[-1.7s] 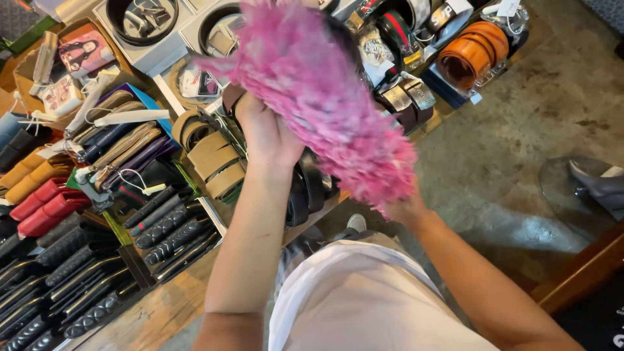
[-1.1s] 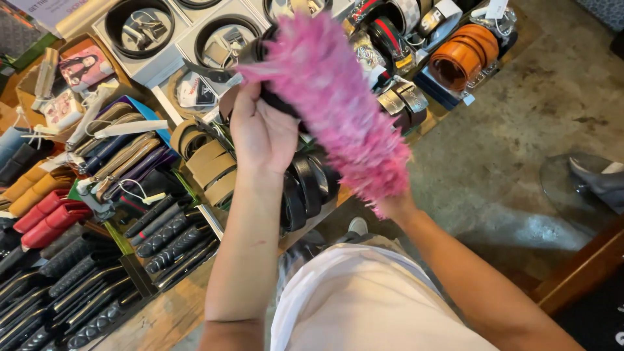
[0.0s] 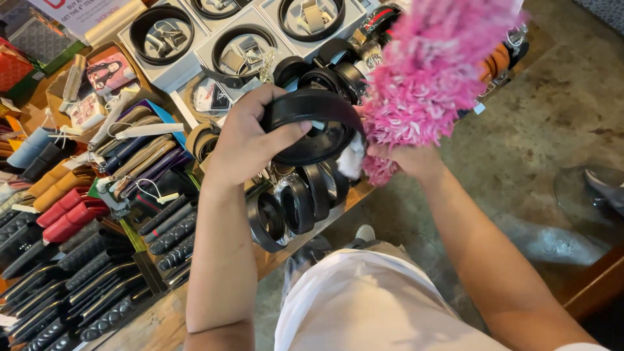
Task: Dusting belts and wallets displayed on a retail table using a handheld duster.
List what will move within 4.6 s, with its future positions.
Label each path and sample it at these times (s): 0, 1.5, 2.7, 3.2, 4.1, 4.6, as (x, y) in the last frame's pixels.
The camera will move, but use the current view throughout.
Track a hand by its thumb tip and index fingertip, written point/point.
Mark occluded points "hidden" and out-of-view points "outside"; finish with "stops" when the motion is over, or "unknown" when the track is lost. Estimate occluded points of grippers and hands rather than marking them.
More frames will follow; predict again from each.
pink fluffy duster: (434, 73) (423, 74) (409, 81) (390, 88) (315, 102) (312, 104)
coiled black leather belt: (312, 127) (359, 136) (353, 139) (352, 156) (312, 167) (302, 169)
left hand: (305, 129)/(296, 109) (351, 170)/(346, 98) (350, 178)/(322, 97) (330, 179)/(322, 159) (310, 181)/(299, 163) (310, 180)/(299, 142)
right hand: (367, 152)/(364, 110) (378, 137)/(368, 122) (373, 133)/(374, 113) (373, 144)/(370, 125) (322, 161)/(320, 146) (312, 164)/(313, 147)

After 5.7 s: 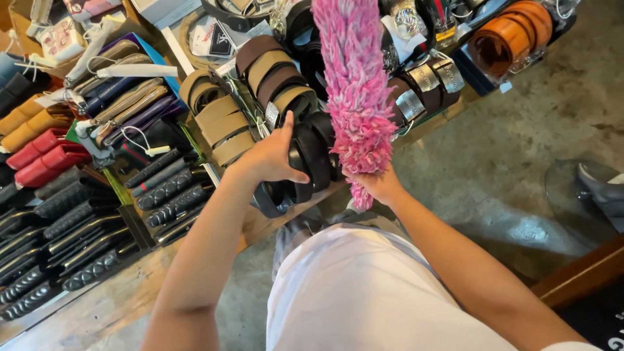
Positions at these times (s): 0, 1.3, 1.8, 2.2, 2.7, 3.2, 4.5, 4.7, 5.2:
pink fluffy duster: (356, 88) (490, 76) (495, 97) (505, 110) (473, 84) (456, 75) (427, 101) (465, 92) (492, 94)
brown belt with silver buckle: (403, 103) (403, 103) (403, 103) (403, 103) (407, 105) (413, 88) (425, 15) (421, 19) (429, 25)
left hand: (305, 183)/(288, 110) (340, 139)/(342, 100) (373, 115)/(388, 109) (369, 114)/(389, 107) (366, 119)/(381, 99) (376, 93)/(371, 69) (363, 39)/(370, 13) (361, 37)/(363, 16) (368, 62)/(390, 16)
right hand: (350, 175)/(352, 157) (448, 150)/(462, 133) (446, 184)/(459, 171) (446, 191)/(462, 177) (451, 169)/(457, 159) (446, 173)/(450, 161) (431, 186)/(435, 167) (429, 190)/(428, 175) (447, 175)/(452, 163)

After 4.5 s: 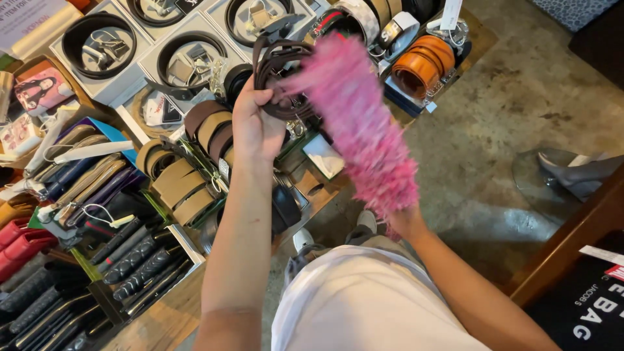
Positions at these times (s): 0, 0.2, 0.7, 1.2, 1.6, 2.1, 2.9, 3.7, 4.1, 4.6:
pink fluffy duster: (359, 127) (399, 108) (422, 107) (367, 86) (362, 96) (366, 104) (437, 110) (428, 107) (440, 111) (444, 111)
brown belt with silver buckle: (288, 80) (288, 82) (288, 90) (313, 131) (325, 146) (332, 145) (340, 137) stops
left hand: (267, 95)/(268, 72) (266, 93)/(264, 75) (276, 113)/(282, 73) (292, 139)/(318, 111) (315, 150)/(335, 135) (320, 149)/(343, 134) (319, 139)/(329, 124) (374, 116)/(388, 95) (361, 128)/(378, 109) (370, 117)/(373, 105)
right hand: (382, 203)/(380, 186) (389, 204)/(385, 190) (401, 188)/(403, 176) (356, 144)/(352, 134) (347, 159)/(346, 152) (350, 168)/(351, 159) (402, 178)/(403, 167) (423, 193)/(412, 181) (426, 196)/(417, 181) (425, 194)/(420, 181)

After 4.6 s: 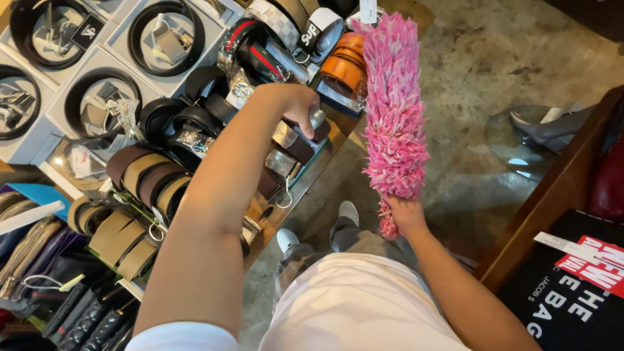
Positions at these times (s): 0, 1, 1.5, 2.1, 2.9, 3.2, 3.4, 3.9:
pink fluffy duster: (394, 112) (355, 106) (310, 97) (300, 98) (373, 81) (369, 87) (336, 85) (319, 83)
brown belt with silver buckle: (312, 125) (282, 109) (253, 126) (264, 135) (263, 107) (287, 127) (299, 121) (304, 128)
left hand: (307, 140)/(312, 123) (277, 129)/(273, 104) (254, 141)/(252, 115) (264, 151)/(269, 130) (239, 128)/(257, 113) (283, 127)/(289, 128) (303, 122)/(306, 126) (310, 127)/(317, 125)
right hand: (388, 201)/(381, 189) (380, 187)/(374, 178) (357, 178)/(362, 150) (349, 174)/(345, 161) (361, 164)/(366, 146) (356, 155)/(362, 135) (327, 151)/(334, 127) (328, 144)/(325, 128)

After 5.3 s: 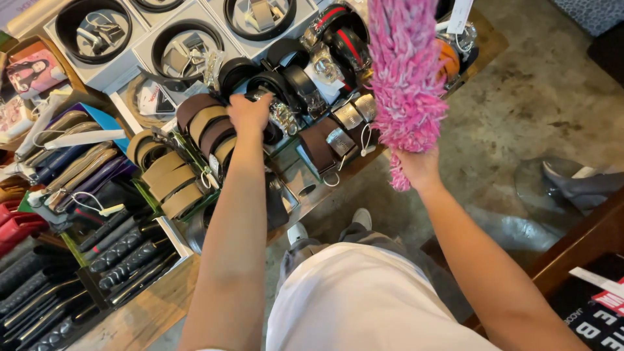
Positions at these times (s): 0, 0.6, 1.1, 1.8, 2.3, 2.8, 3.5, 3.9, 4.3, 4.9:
pink fluffy duster: (406, 76) (337, 95) (326, 83) (326, 89) (312, 89) (357, 81) (362, 88) (358, 91) (359, 93) (353, 91)
black belt with gold buckle: (271, 115) (253, 112) (229, 98) (218, 95) (209, 88) (228, 100) (267, 121) (269, 128) (264, 130) (261, 134)
left hand: (267, 94)/(244, 93) (252, 101)/(255, 103) (228, 129)/(236, 110) (191, 93)/(206, 74) (180, 92)/(187, 80) (197, 90)/(209, 84) (259, 105)/(263, 105) (275, 118)/(276, 119) (259, 124)/(225, 105) (270, 134)/(263, 113)
right hand: (390, 145)/(399, 127) (361, 171)/(364, 153) (361, 152)/(360, 136) (349, 178)/(347, 154) (349, 174)/(343, 162) (362, 164)/(360, 153) (368, 171)/(361, 164) (375, 181)/(362, 169) stops

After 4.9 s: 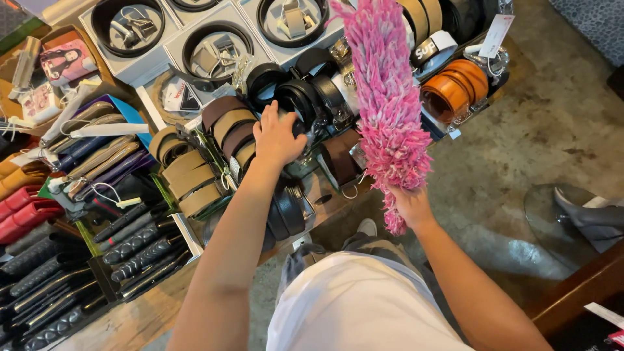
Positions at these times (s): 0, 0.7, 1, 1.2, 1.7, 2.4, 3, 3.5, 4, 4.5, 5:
pink fluffy duster: (387, 99) (394, 103) (393, 104) (391, 103) (384, 103) (381, 102) (398, 97) (391, 107) (324, 128) (349, 105) (370, 122)
black belt with gold buckle: (291, 137) (281, 130) (281, 127) (279, 115) (279, 130) (280, 133) (274, 116) hidden hidden hidden hidden
black belt with silver buckle: (297, 102) (297, 102) (297, 102) (297, 102) (297, 102) (297, 102) (303, 89) (283, 90) (283, 99) (285, 114) (312, 115)
left hand: (300, 137)/(295, 116) (282, 107)/(275, 102) (279, 97)/(272, 88) (280, 93)/(273, 84) (287, 117)/(277, 108) (291, 121)/(276, 112) (317, 88)/(274, 81) (280, 85)/(267, 76) (269, 84)/(273, 66) (286, 99)/(294, 88) (264, 86)/(279, 74)
right hand: (397, 193)/(385, 181) (400, 192)/(387, 179) (400, 190)/(387, 178) (398, 188)/(386, 177) (393, 190)/(382, 178) (393, 189)/(383, 179) (403, 191)/(391, 180) (402, 194)/(392, 183) (367, 206)/(367, 188) (396, 185)/(390, 171) (393, 174)/(390, 160)

